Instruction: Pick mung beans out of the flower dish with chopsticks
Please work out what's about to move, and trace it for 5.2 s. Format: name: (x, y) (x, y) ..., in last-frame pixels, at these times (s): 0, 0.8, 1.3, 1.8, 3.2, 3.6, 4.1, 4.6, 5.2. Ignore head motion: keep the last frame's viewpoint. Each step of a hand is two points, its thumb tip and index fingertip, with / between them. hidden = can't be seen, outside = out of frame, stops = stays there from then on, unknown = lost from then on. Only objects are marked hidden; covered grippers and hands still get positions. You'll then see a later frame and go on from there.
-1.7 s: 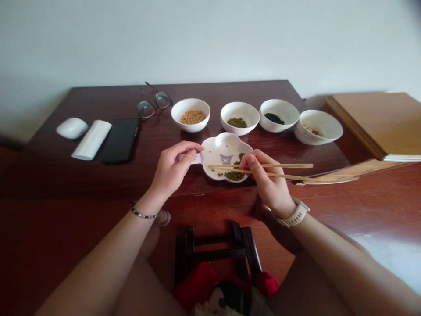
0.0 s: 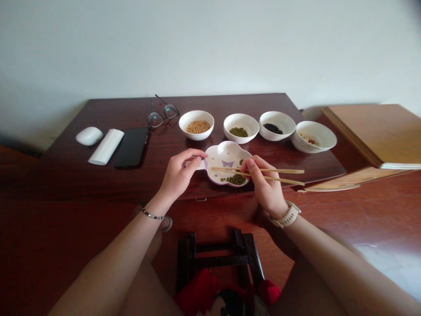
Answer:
pair of wooden chopsticks: (259, 173) (259, 173) (257, 177) (257, 177) (256, 177) (255, 178) stops
right hand: (248, 161)/(243, 175) (248, 162)/(244, 176) (245, 165)/(241, 179) (244, 165)/(241, 178) (243, 165)/(241, 178) (244, 166)/(241, 179) (242, 168)/(239, 179) stops

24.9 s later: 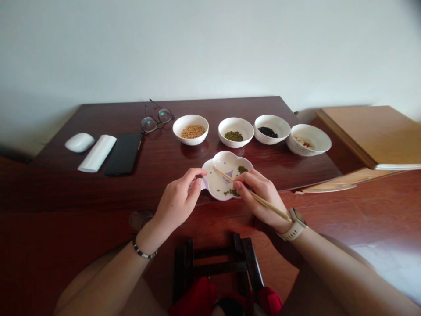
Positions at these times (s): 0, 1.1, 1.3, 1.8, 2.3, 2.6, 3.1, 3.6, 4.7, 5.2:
pair of wooden chopsticks: (252, 194) (252, 194) (252, 194) (252, 194) (255, 196) (255, 195) (254, 195) (257, 192) (257, 183) (267, 177)
right hand: (236, 184)/(237, 191) (236, 185)/(237, 192) (236, 185)/(236, 191) (237, 185)/(237, 192) (238, 186)/(240, 195) (238, 186)/(239, 194) (238, 186)/(238, 193) (241, 182)/(241, 191) (248, 172)/(243, 181) (262, 164)/(254, 173)

